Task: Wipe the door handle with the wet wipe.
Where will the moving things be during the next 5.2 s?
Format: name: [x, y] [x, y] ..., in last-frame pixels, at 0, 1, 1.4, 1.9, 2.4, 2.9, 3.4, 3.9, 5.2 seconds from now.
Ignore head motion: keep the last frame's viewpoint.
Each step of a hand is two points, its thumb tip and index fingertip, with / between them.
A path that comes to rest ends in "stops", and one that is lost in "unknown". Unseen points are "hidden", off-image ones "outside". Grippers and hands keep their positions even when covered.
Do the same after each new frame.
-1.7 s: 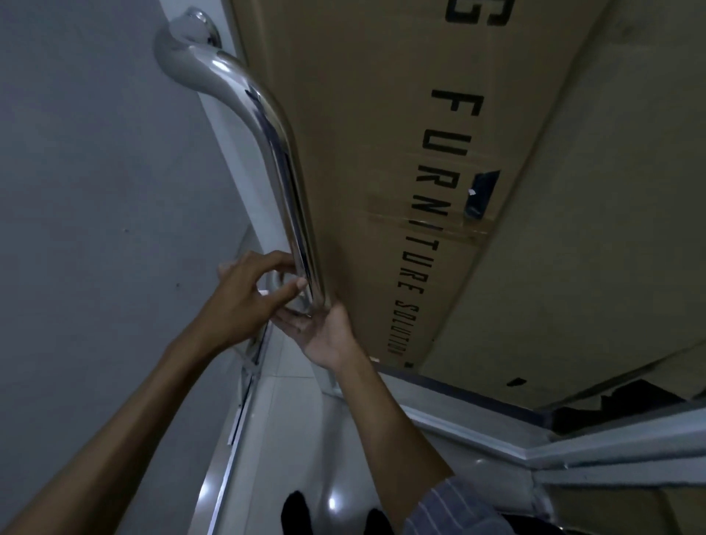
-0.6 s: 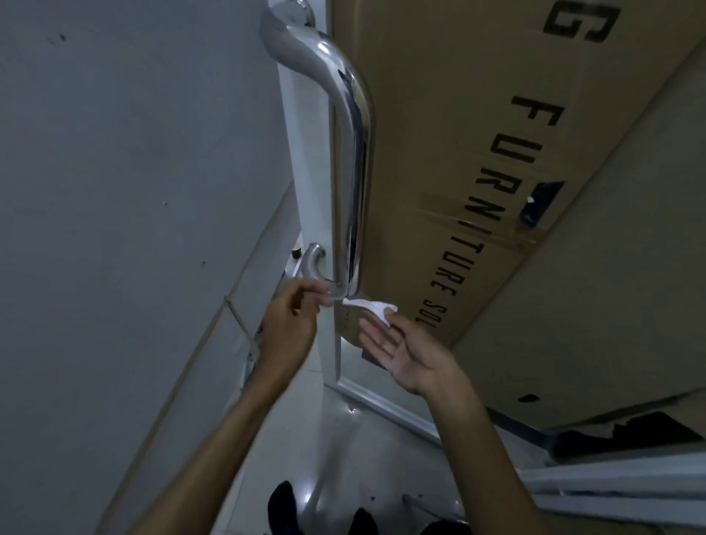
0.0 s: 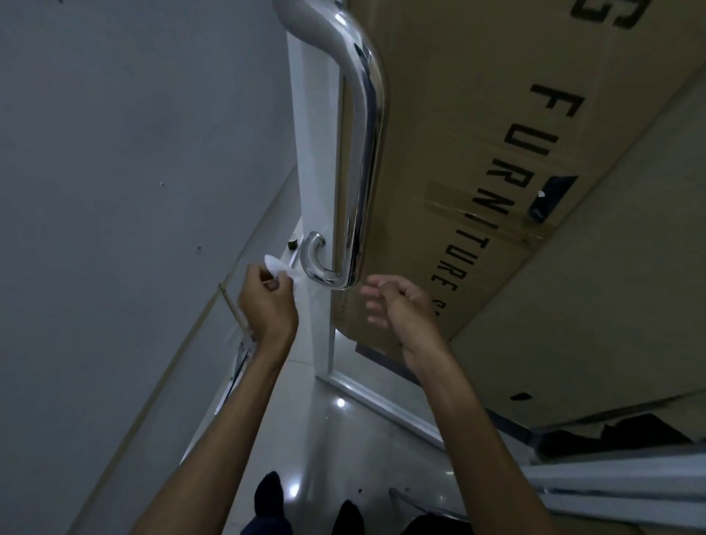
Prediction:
white wet wipe: [277, 268] [327, 283] [354, 266] [361, 235] [329, 272] [293, 269] [297, 257] [315, 262] [399, 32]
left hand: [282, 275]/[280, 283] [330, 304]/[316, 277] [355, 285]/[353, 271] [358, 253]/[352, 235] [325, 301]/[326, 266] [293, 266]/[290, 281] [304, 262]/[311, 263] [316, 266]/[327, 269] [353, 42]/[330, 13]
right hand: [383, 282]/[369, 280] [396, 214]/[376, 213] [398, 215]/[377, 211] [405, 205]/[377, 210] [407, 205]/[378, 208] [378, 209]/[374, 210] [375, 209]/[376, 213] [375, 212]/[376, 218] [424, 41]/outside

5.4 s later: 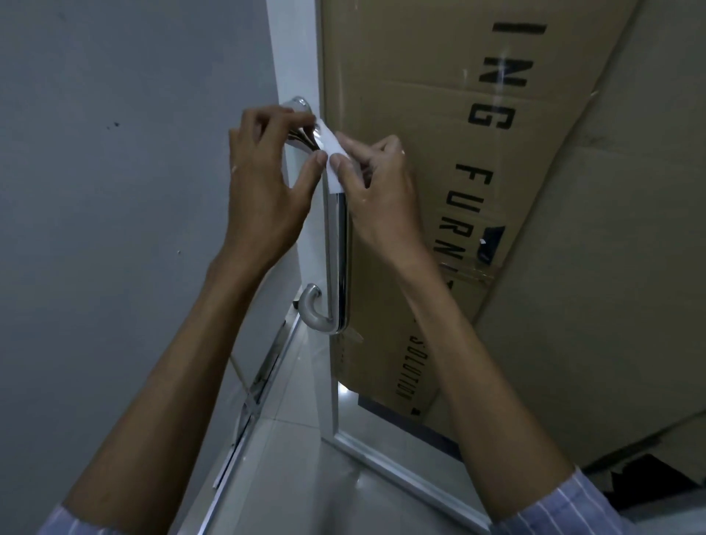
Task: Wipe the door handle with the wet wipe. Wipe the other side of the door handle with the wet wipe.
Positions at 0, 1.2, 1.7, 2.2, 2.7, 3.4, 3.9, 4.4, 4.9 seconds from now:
white wet wipe: [330, 154] [343, 184] [270, 202] [246, 220] [273, 210] [320, 183] [360, 181] [397, 189] [460, 191]
left hand: [321, 154]/[311, 126] [271, 187]/[278, 160] [230, 203]/[237, 178] [219, 218]/[226, 197] [249, 207]/[253, 194] [306, 177]/[309, 169] [342, 176]/[349, 172] [391, 183]/[402, 178] [445, 176]/[461, 176]
right hand: [339, 154]/[345, 124] [346, 191]/[356, 167] [274, 211]/[279, 197] [247, 221]/[254, 212] [275, 210]/[278, 207] [322, 184]/[326, 183] [360, 182]/[365, 182] [395, 192]/[401, 190] [455, 194]/[464, 195]

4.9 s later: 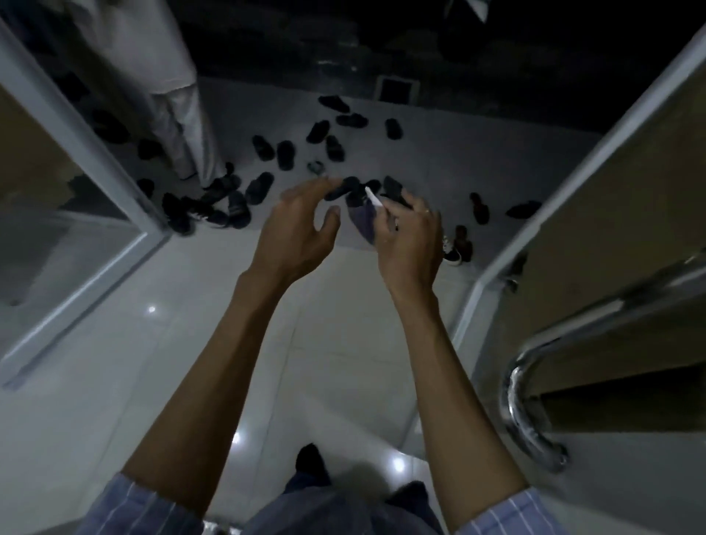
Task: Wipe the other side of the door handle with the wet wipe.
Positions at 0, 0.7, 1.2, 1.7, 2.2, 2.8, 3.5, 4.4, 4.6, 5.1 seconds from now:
white wet wipe: [375, 201] [497, 130] outside hidden hidden outside outside outside outside outside
left hand: [333, 209]/[336, 184] [470, 119]/[496, 86] [674, 62]/outside outside outside outside outside outside outside outside
right hand: [387, 210]/[383, 199] [497, 142]/[506, 117] outside unknown

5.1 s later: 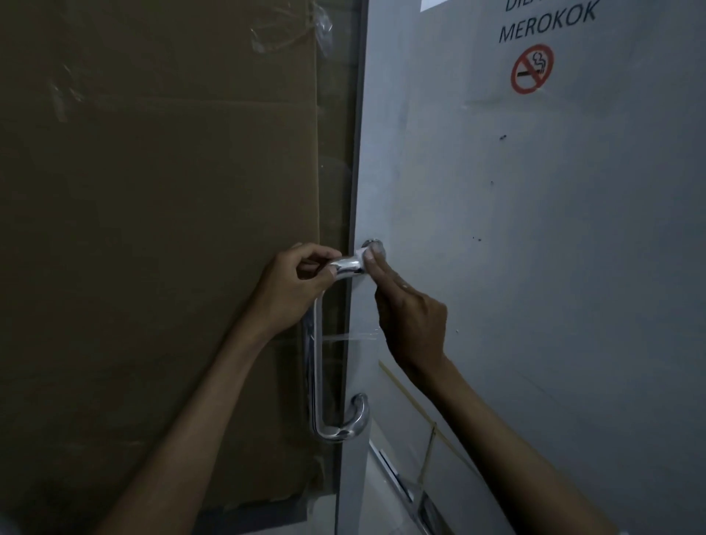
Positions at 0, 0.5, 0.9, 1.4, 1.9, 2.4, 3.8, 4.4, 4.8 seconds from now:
white wet wipe: [364, 255] [360, 257] [362, 253] [369, 247] [320, 265] [308, 276] [332, 264] [379, 246] [381, 247]
left hand: [332, 267]/[340, 254] [332, 267]/[339, 253] [331, 269]/[331, 251] [330, 270]/[327, 252] [303, 269]/[308, 249] [288, 283]/[302, 268] [332, 262]/[336, 254] [323, 267]/[332, 255] [322, 267]/[330, 256]
right hand: [379, 285]/[371, 255] [373, 280]/[365, 251] [378, 266]/[365, 241] [391, 256]/[373, 233] [347, 290]/[323, 255] [344, 300]/[309, 268] [343, 296]/[336, 264] [391, 259]/[387, 234] [392, 254]/[385, 241]

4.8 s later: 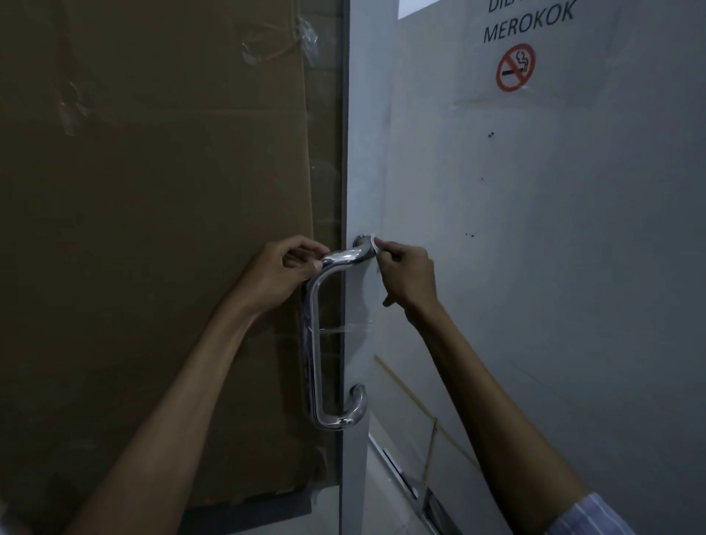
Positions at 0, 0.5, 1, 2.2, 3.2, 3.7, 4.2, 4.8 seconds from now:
white wet wipe: [374, 245] [377, 252] [375, 256] [340, 276] [315, 290] [335, 275] [367, 246] [307, 262]
left hand: [317, 265]/[325, 254] [317, 267]/[324, 255] [318, 267]/[325, 255] [317, 268]/[326, 256] [315, 267]/[325, 255] [314, 269]/[323, 257] [311, 271]/[322, 256] [276, 276]/[296, 262]
right hand: [385, 251]/[378, 239] [382, 255]/[380, 249] [379, 260]/[375, 257] [340, 280]/[336, 279] [317, 309]/[316, 286] [335, 283]/[342, 269] [381, 257]/[375, 234] [334, 290]/[306, 261]

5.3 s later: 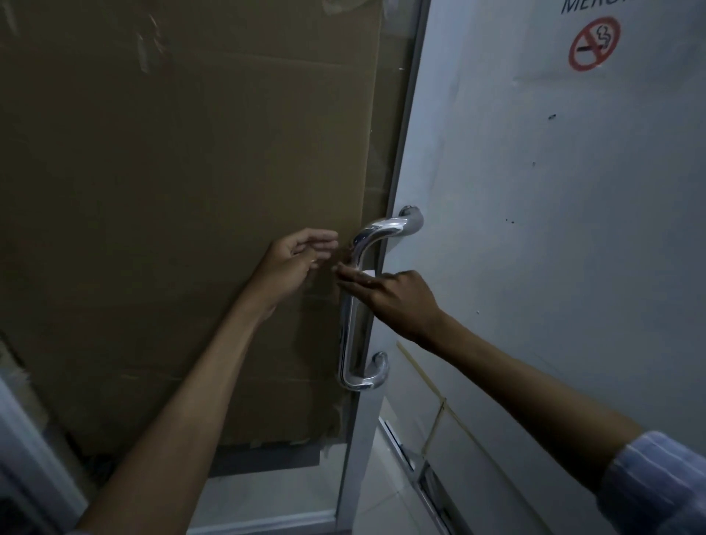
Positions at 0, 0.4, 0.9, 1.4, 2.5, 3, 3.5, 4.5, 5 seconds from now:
white wet wipe: [363, 274] [365, 281] [373, 269] [353, 252] [362, 260] [362, 281] [361, 265] [357, 287] [359, 282]
left hand: [315, 252]/[334, 237] [323, 253]/[347, 243] [323, 252]/[347, 243] [323, 250]/[348, 243] [355, 235]/[368, 226] [354, 239]/[365, 227] stops
right hand: [371, 288]/[338, 268] [374, 293]/[341, 282] [383, 282]/[350, 273] [388, 263]/[361, 246] [355, 292]/[369, 255] [355, 304]/[362, 277] [361, 289]/[364, 263] [356, 312]/[364, 287] [359, 300]/[368, 277]

